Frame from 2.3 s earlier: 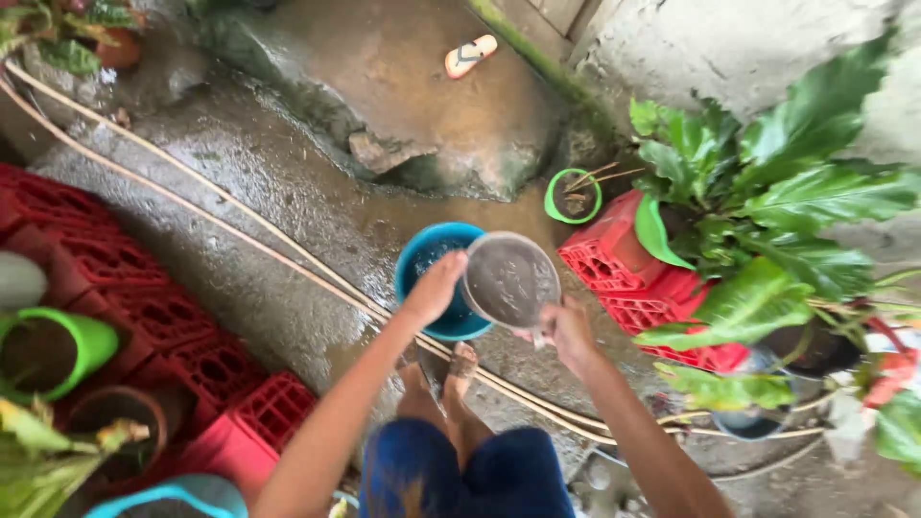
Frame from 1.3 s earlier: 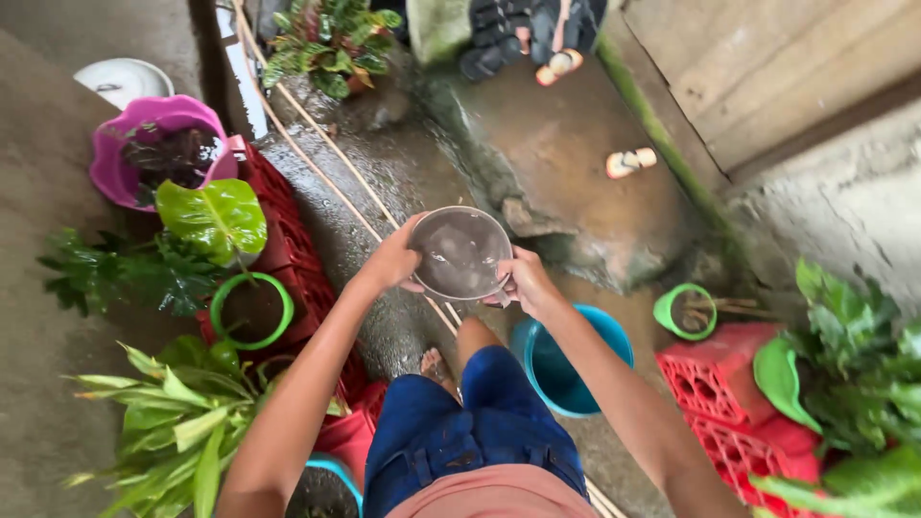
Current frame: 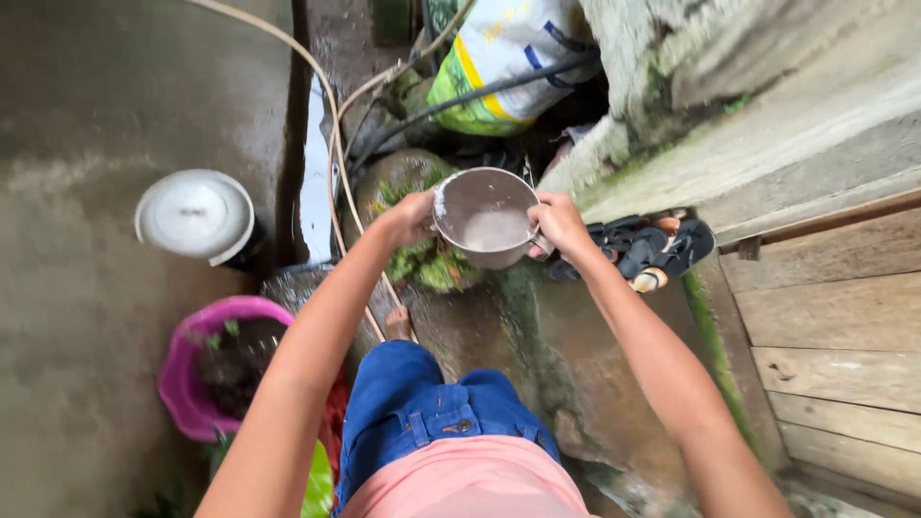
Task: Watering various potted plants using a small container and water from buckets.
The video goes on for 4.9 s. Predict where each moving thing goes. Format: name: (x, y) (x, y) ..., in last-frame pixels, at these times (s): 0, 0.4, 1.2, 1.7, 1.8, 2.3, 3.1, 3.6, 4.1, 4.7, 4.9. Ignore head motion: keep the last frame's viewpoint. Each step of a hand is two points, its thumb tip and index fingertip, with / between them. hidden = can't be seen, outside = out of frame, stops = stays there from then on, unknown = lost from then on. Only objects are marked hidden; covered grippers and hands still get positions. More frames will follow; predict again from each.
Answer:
gray-beige plastic water dipper with handle: (488, 217) (473, 165) (532, 172) (478, 146) (475, 142) (517, 152) (503, 140) (474, 130) (522, 153) (547, 185) (531, 171)
left hand: (439, 181)/(454, 194) (433, 155)/(444, 165) (493, 181)/(497, 189) (429, 158)/(435, 171) (427, 152)/(435, 167) (465, 144)/(475, 155) (460, 132)/(467, 154) (423, 155)/(430, 163) (467, 171)/(471, 183) (491, 185)/(500, 192) (477, 177)/(482, 186)
right hand: (532, 219)/(516, 204) (516, 162)/(503, 144) (576, 152)/(561, 142) (519, 122)/(501, 111) (513, 118)/(495, 107) (553, 129)/(542, 124) (533, 112)/(523, 109) (497, 98)/(485, 94) (550, 118)/(543, 119) (572, 149)/(579, 156) (552, 134)/(559, 137)

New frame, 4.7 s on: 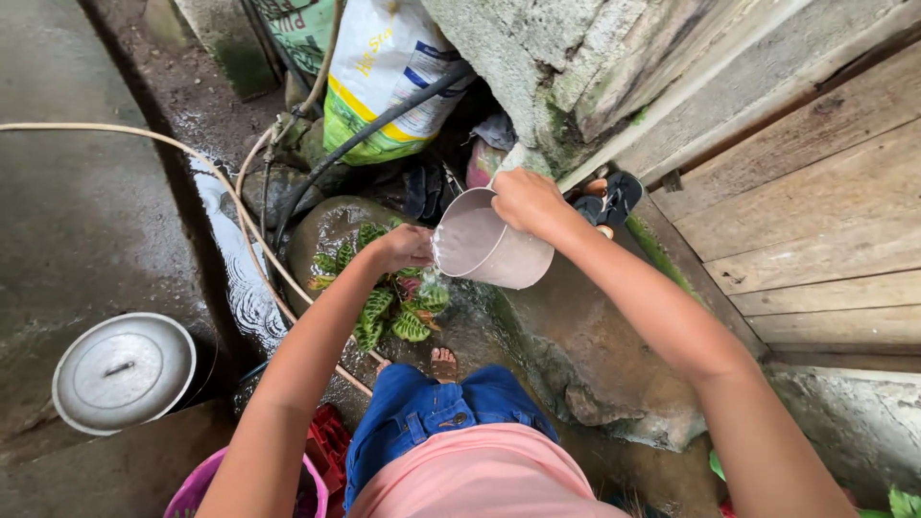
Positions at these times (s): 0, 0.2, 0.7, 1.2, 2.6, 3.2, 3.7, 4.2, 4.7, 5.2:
gray-beige plastic water dipper with handle: (491, 240) (470, 234) (422, 232) (451, 221) (411, 201) (376, 205) (345, 196) (393, 167) (429, 212) (535, 306)
left hand: (430, 238)/(441, 240) (414, 236)/(422, 241) (366, 243)/(372, 239) (402, 241)/(409, 245) (391, 241)/(400, 244) (360, 250)/(369, 249) (353, 253)/(360, 250) (394, 227)/(400, 230) (377, 237)/(390, 226) (492, 267)/(501, 265)
right hand: (501, 200)/(509, 201) (477, 193)/(484, 191) (421, 192)/(427, 187) (446, 180)/(454, 176) (399, 199)/(388, 169) (361, 222)/(350, 189) (336, 241)/(315, 206) (386, 227)/(369, 214) (445, 206)/(448, 170) (570, 319)/(566, 325)

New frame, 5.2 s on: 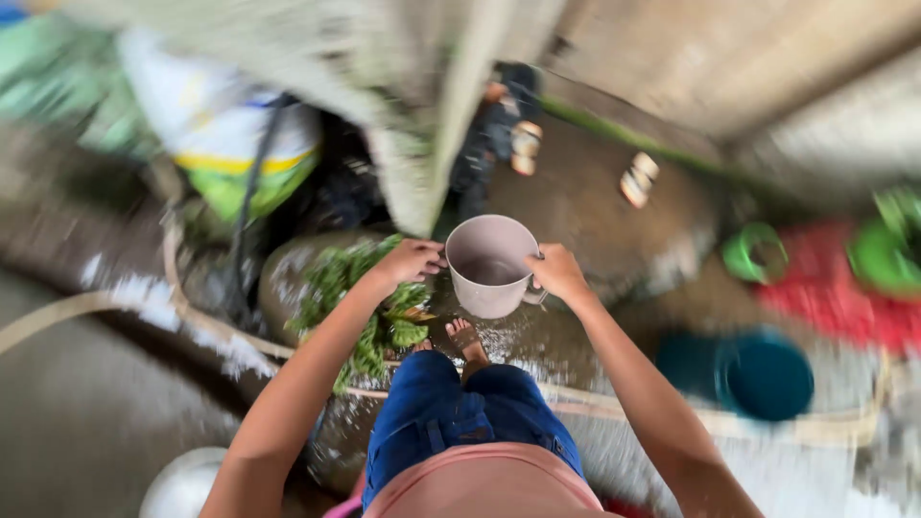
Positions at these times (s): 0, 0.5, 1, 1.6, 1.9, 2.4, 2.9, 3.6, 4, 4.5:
gray-beige plastic water dipper with handle: (492, 265) (650, 370) (830, 448) (900, 413) (875, 405) (766, 376) (713, 365) (802, 400) (913, 407) outside
left hand: (435, 254)/(443, 244) (625, 330)/(633, 322) (788, 401)/(792, 398) (862, 373)/(850, 372) (823, 354)/(819, 356) (780, 334)/(794, 335) (796, 333)/(783, 333) (776, 342)/(772, 340) (909, 359)/(908, 360) outside
right hand: (528, 258)/(529, 264) (679, 402)/(667, 404) (856, 483)/(842, 472) (911, 441)/outside (875, 416)/(897, 421) (755, 379)/(771, 370) (703, 366)/(719, 365) (814, 429)/(809, 425) outside outside

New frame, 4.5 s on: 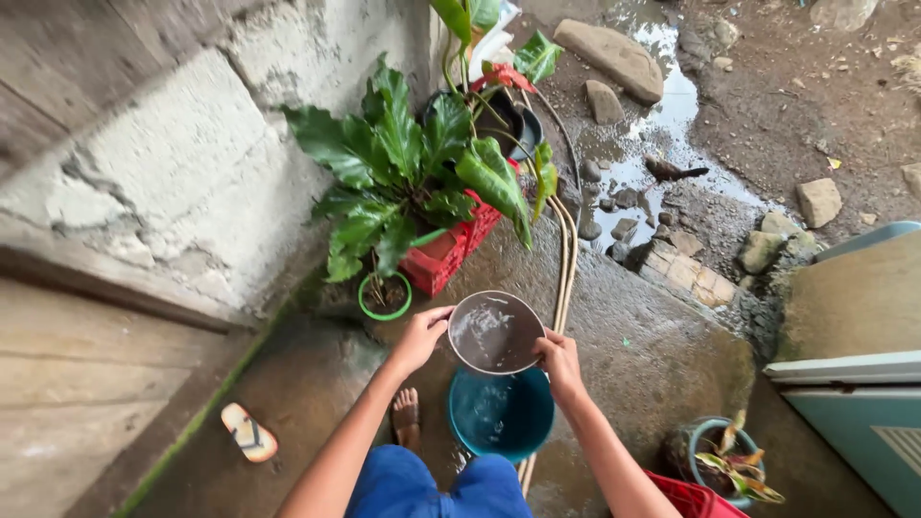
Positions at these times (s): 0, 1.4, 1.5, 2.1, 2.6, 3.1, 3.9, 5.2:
gray-beige plastic water dipper with handle: (495, 332) (425, 140) (425, 135) (431, 134) (433, 54) (415, 36) (411, 66) (478, 76)
left hand: (447, 321)/(457, 307) (393, 145)/(401, 149) (392, 143)/(400, 144) (392, 147)/(403, 153) (397, 86)/(401, 89) (361, 98)/(367, 107) (368, 124)/(367, 134) (437, 141)/(445, 151)
right hand: (537, 345)/(529, 344) (454, 105)/(442, 92) (453, 95)/(440, 85) (457, 84)/(445, 75) (457, 32)/(453, 23) (426, 5)/outside (416, 33)/(400, 28) (489, 54)/(478, 47)

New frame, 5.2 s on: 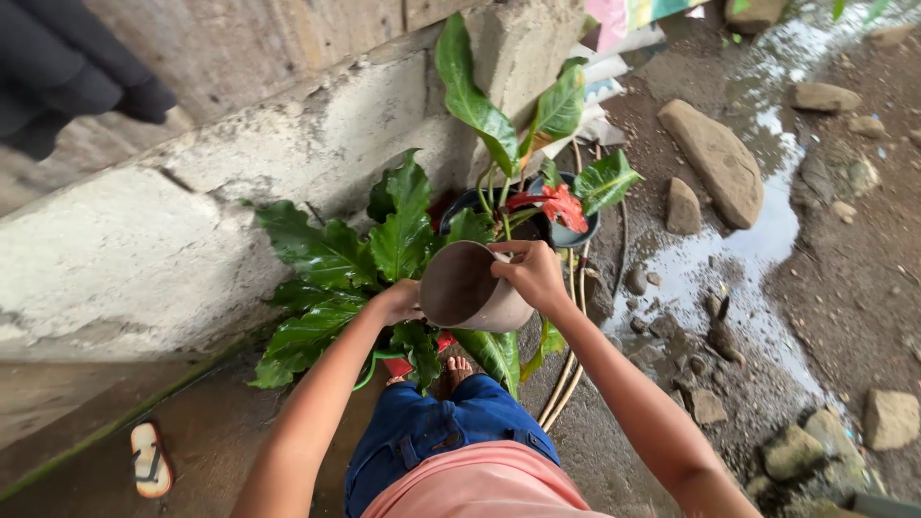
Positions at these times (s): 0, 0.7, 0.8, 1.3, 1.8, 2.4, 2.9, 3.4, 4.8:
gray-beige plastic water dipper with handle: (475, 288) (379, 270) (379, 263) (430, 226) (458, 244) (380, 273) (388, 199) (464, 197) (347, 279)
left hand: (431, 284)/(439, 293) (325, 274)/(345, 266) (327, 264)/(341, 258) (378, 233)/(386, 234) (410, 255)/(416, 264) (350, 285)/(340, 304) (347, 215)/(350, 216) (432, 204)/(433, 219) (323, 293)/(328, 295)
right hand: (498, 270)/(493, 247) (393, 242)/(387, 220) (392, 234)/(388, 211) (445, 194)/(444, 175) (466, 219)/(464, 200) (372, 247)/(368, 226) (387, 159)/(394, 142) (461, 161)/(469, 146) (318, 284)/(316, 256)

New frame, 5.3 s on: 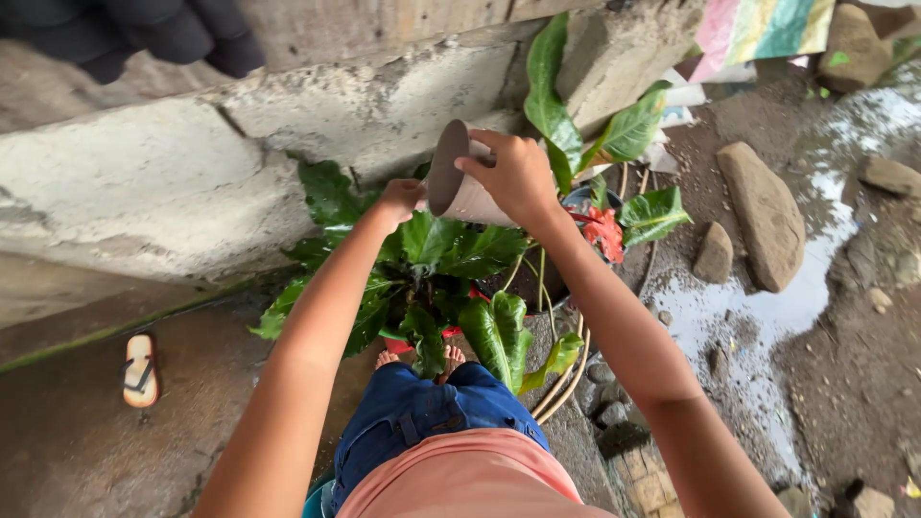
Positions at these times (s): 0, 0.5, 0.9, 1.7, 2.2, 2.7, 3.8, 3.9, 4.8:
gray-beige plastic water dipper with handle: (481, 176) (482, 207) (426, 222) (476, 293) (530, 235) (486, 232) (442, 377) (439, 395) outside
left hand: (428, 185)/(430, 196) (446, 210)/(452, 215) (387, 227)/(396, 231) (427, 303)/(438, 300) (483, 259)/(485, 262) (430, 230)/(435, 225) (409, 402)/(388, 392) (406, 425)/(387, 413) outside
right hand: (458, 164)/(469, 132) (453, 196)/(459, 163) (391, 225)/(394, 192) (435, 322)/(433, 288) (499, 282)/(481, 256) (501, 248)/(524, 209) (489, 371)/(469, 330) (485, 386)/(463, 348) outside

